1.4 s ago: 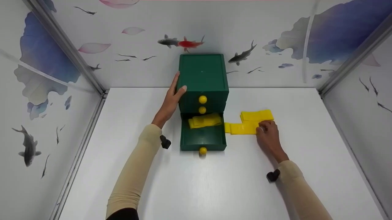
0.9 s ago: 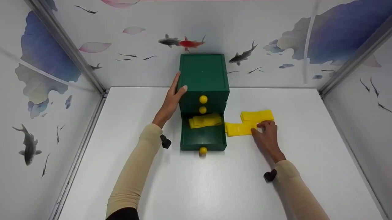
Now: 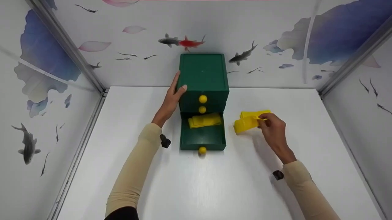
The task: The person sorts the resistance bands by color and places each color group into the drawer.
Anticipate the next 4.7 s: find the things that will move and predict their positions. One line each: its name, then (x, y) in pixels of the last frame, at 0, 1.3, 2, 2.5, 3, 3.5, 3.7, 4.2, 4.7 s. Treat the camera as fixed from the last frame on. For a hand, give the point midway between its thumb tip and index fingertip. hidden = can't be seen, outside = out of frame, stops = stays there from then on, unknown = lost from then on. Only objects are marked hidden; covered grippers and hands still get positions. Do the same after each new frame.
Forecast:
folded yellow resistance band: (247, 124) (218, 116) (195, 126) (198, 130) (205, 128) stops
right hand: (260, 120) (227, 112) (202, 121) (209, 124) (218, 122) (225, 122) (231, 119) (252, 117) (267, 115)

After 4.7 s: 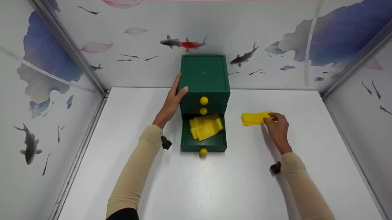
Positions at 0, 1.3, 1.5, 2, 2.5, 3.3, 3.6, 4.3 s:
folded yellow resistance band: (257, 119) (257, 119) (257, 120) (257, 119) (257, 116) (239, 117) (224, 122) (195, 135)
right hand: (268, 117) (272, 117) (271, 119) (269, 117) (266, 113) (246, 112) (232, 116) (202, 129)

